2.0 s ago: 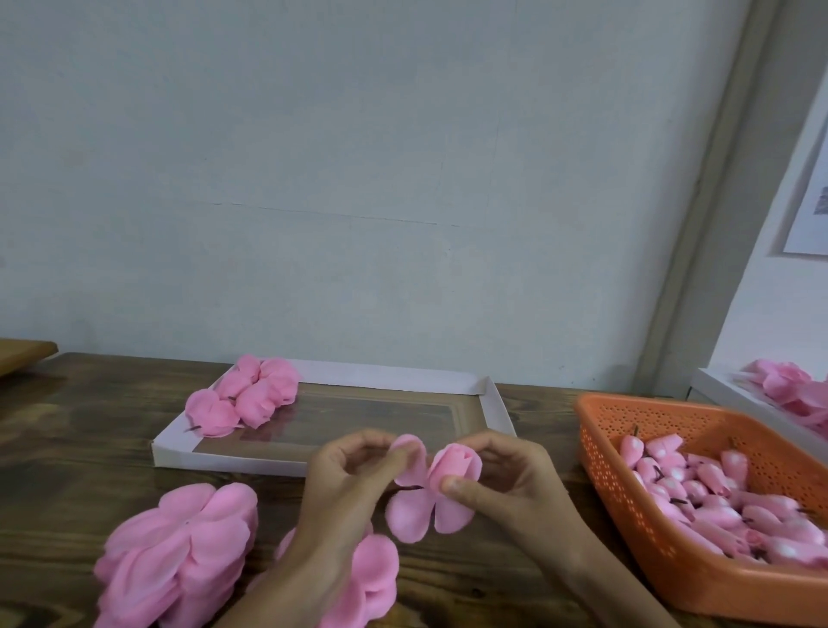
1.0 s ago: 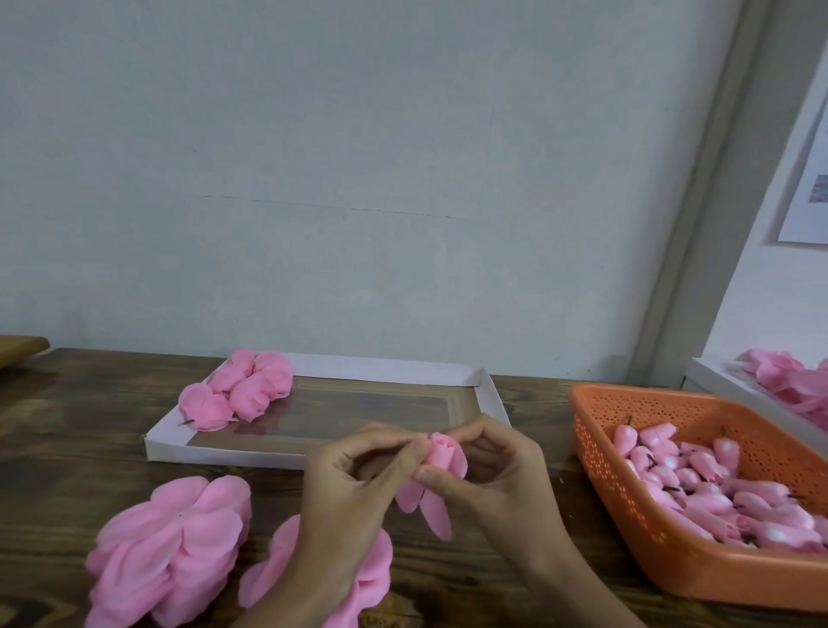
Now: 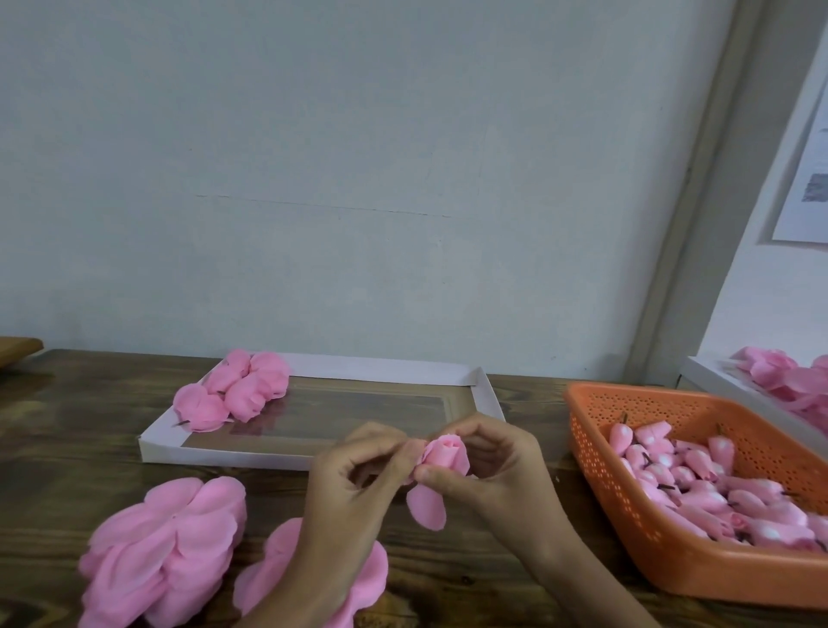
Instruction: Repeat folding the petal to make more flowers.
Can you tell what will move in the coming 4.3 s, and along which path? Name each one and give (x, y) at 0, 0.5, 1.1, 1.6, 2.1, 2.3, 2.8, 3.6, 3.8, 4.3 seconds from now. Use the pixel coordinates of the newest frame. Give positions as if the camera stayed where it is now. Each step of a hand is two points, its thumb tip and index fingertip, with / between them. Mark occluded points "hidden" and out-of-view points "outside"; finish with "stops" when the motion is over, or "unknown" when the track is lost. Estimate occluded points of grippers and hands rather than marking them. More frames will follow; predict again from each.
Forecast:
pink foam rose: (441, 462) (435, 464) (407, 473) (359, 460) (382, 468) (387, 468) (388, 472) (410, 475) (412, 467) (402, 469)
left hand: (417, 439)/(424, 458) (410, 434)/(426, 414) (387, 435)/(421, 450) (344, 420)/(379, 441) (366, 420)/(402, 449) (372, 428)/(405, 448) unknown
right hand: (416, 471)/(431, 446) (412, 476)/(425, 453) (387, 498)/(422, 471) (375, 538)/(374, 497) (381, 512)/(378, 499) (376, 510)/(384, 496) (381, 508)/(391, 500) (389, 502)/(402, 485) (407, 487)/(422, 479) (423, 472)/(435, 467)

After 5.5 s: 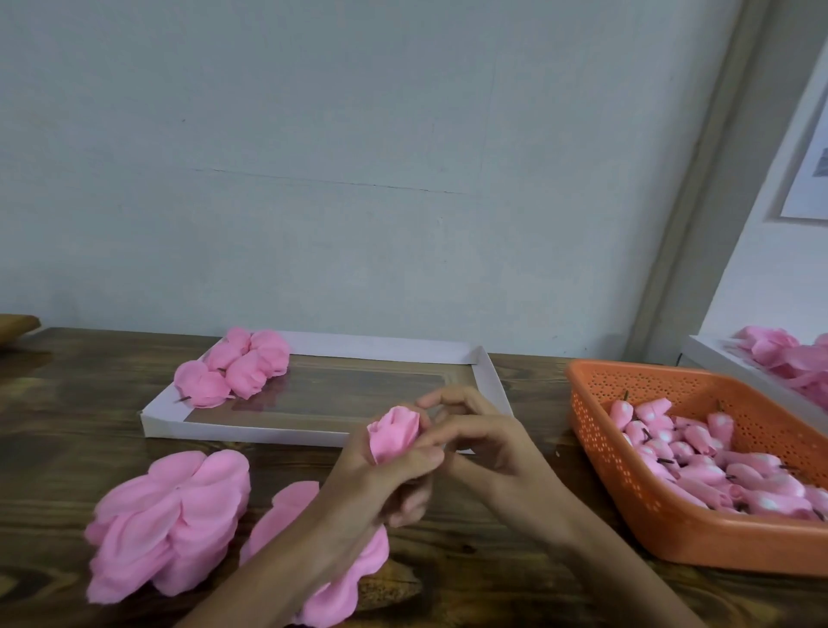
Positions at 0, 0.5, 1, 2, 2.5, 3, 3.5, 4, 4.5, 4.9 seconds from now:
pink foam rose: (393, 435) (395, 455) (365, 434) (387, 428) (375, 427) (368, 434) (370, 443) (358, 440) (370, 442) (363, 438)
left hand: (445, 453)/(437, 449) (449, 464)/(443, 450) (425, 432)/(399, 450) (432, 416)/(443, 400) (427, 413)/(429, 430) (432, 421)/(428, 456) (390, 467)/(412, 433) (405, 411)/(404, 434) (422, 415)/(391, 467) (420, 416)/(403, 465)
right hand: (429, 454)/(411, 455) (414, 451)/(406, 434) (417, 434)/(418, 420) (396, 454)/(391, 429) (385, 442)/(366, 416) (392, 434)/(372, 438) (397, 461)/(373, 427) (379, 474)/(388, 426) (376, 465)/(359, 468) (377, 450)/(349, 450)

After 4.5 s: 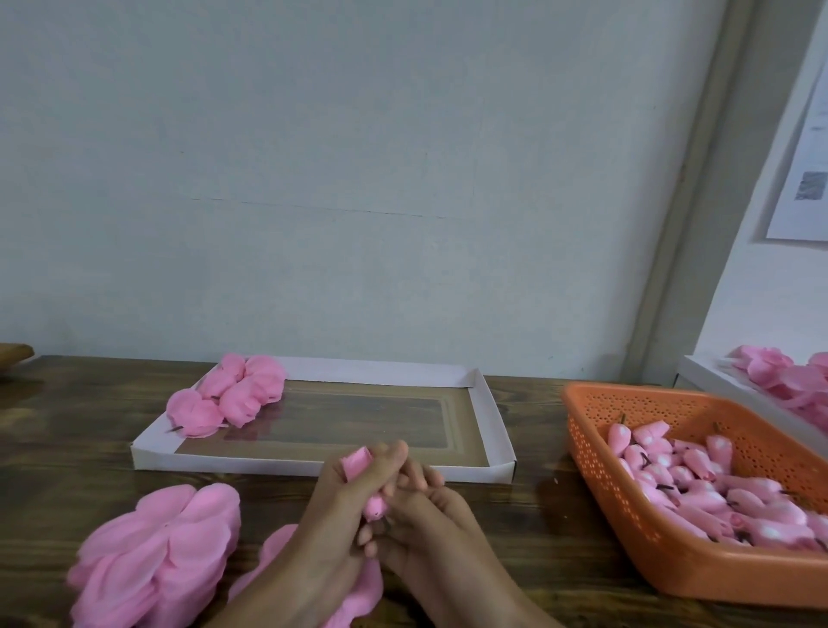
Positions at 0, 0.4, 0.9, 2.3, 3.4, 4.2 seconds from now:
pink foam rose: (362, 477) (355, 471) (352, 464) (328, 452) (298, 436) (328, 450)
pink five-petal sheet: hidden hidden hidden (412, 460) (369, 567) (418, 515)
left hand: (414, 448)/(384, 502) (413, 449)/(396, 499) (403, 435)/(379, 503) (390, 437)/(372, 466) (363, 433)/(319, 459) (395, 455)/(362, 480)
right hand: (368, 500)/(352, 503) (370, 485)/(342, 484) (371, 493)/(351, 513) (438, 453)/(440, 470) (378, 527)/(397, 516) (431, 467)/(438, 482)

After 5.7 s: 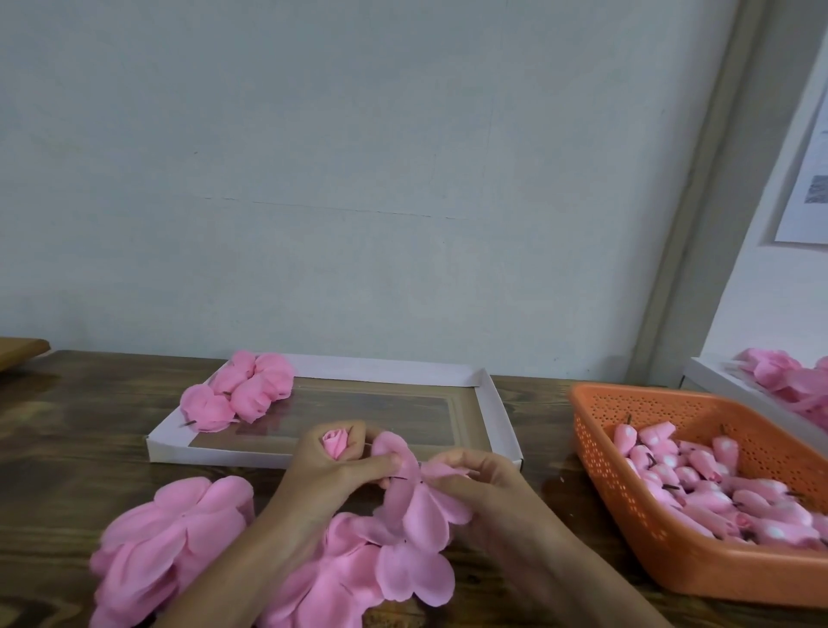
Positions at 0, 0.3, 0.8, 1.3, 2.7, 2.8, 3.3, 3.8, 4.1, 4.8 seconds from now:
pink foam rose: (335, 443) (324, 438) (369, 462) (372, 463) (389, 471) (388, 468) (423, 455) (404, 438) (422, 457) (454, 431)
pink five-petal sheet: (419, 487) (441, 492) (415, 501) (414, 500) (393, 496) (394, 494) (419, 490) (421, 468) (429, 486) (429, 459)
left hand: (400, 469)/(351, 474) (376, 413)/(372, 426) (403, 419)/(426, 432) (414, 426)/(431, 435) (386, 424)/(409, 406) (377, 425)/(410, 415) (427, 458)/(436, 426) (402, 436)/(405, 416) (426, 459)/(425, 437) (414, 443)/(416, 441)
right hand: (419, 475)/(414, 485) (431, 464)/(424, 481) (416, 469)/(404, 490) (417, 462)/(405, 478) (380, 494)/(369, 463) (381, 502)/(375, 457) (411, 474)/(405, 452) (413, 483)/(433, 428) (413, 473)/(418, 440) (447, 447)/(442, 423)

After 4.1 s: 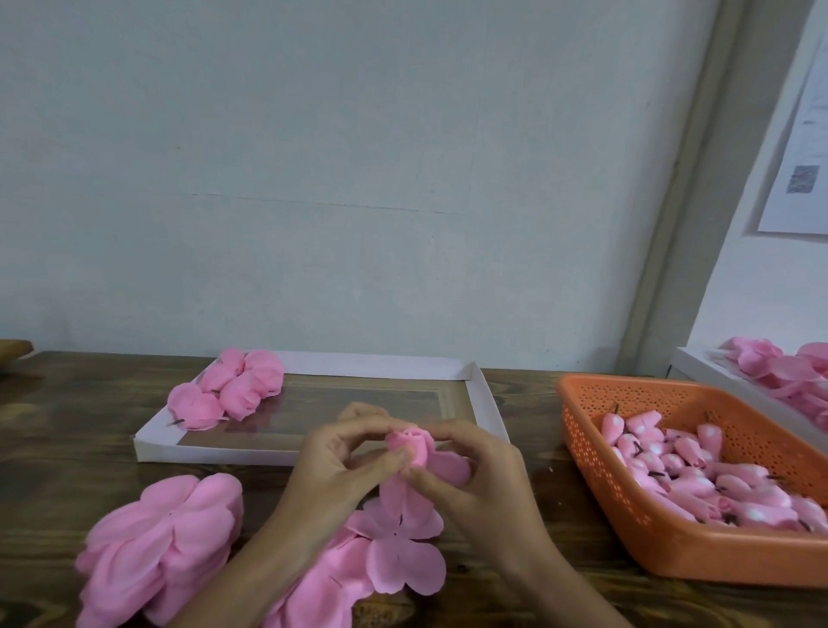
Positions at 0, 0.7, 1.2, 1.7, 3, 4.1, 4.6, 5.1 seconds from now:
pink foam rose: (410, 449) (441, 423) (410, 451) (418, 445) (424, 453) (445, 421) (418, 448) (424, 446)
pink five-petal sheet: (417, 478) (417, 451) (400, 481) (413, 481) (405, 482) (430, 456) (412, 479) (416, 482)
left hand: (413, 451)/(413, 429) (402, 436)/(405, 434) (399, 427)/(401, 427) (412, 441)/(417, 424) (412, 431)/(410, 441) (417, 445)/(409, 425) (399, 439)/(402, 425) (398, 431)/(409, 414)
right hand: (401, 465)/(406, 433) (434, 440)/(429, 415) (403, 473)/(401, 450) (406, 469)/(423, 407) (402, 476)/(412, 449) (437, 436)/(432, 410) (407, 467)/(403, 436) (405, 464)/(415, 442)

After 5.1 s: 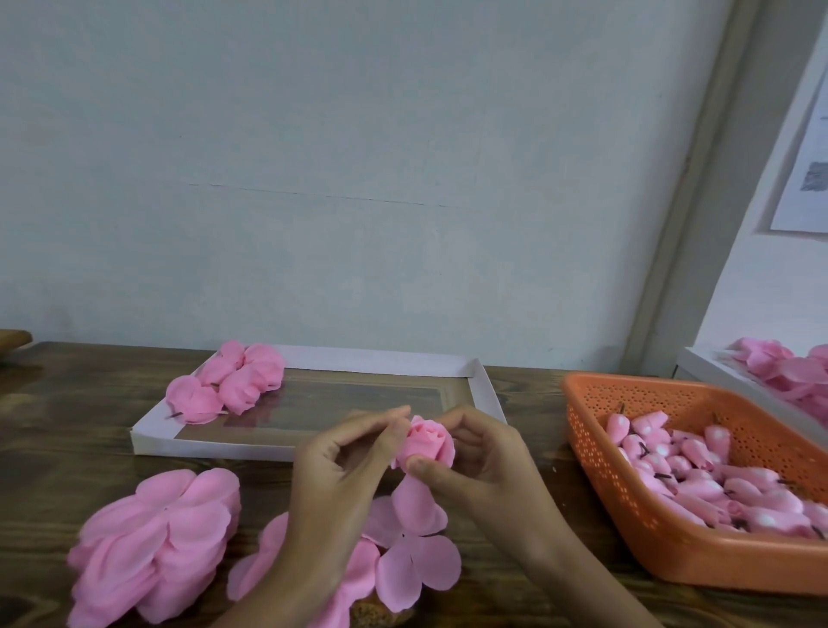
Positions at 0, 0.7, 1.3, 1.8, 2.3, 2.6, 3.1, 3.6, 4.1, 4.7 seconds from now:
pink foam rose: (426, 444) (397, 474) (350, 456) (341, 459) (353, 461) (365, 458) (370, 461) (411, 452) (418, 470) (399, 486)
pink five-petal sheet: (417, 482) (392, 505) (369, 500) (375, 503) hidden hidden hidden hidden hidden hidden
left hand: (399, 428)/(410, 412) (382, 420)/(425, 449) (329, 407)/(373, 456) (354, 418)/(365, 451) (332, 415)/(385, 458) (337, 412)/(394, 454) (332, 410)/(398, 447) (430, 431)/(436, 453) (444, 529)/(430, 435) (450, 527)/(428, 515)
right hand: (405, 463)/(416, 440) (383, 498)/(379, 463) (350, 519)/(396, 488) (372, 517)/(397, 485) (362, 513)/(369, 508) (382, 481)/(383, 482) (379, 504)/(386, 482) (402, 473)/(406, 413) (411, 493)/(408, 424) (403, 505)/(402, 464)

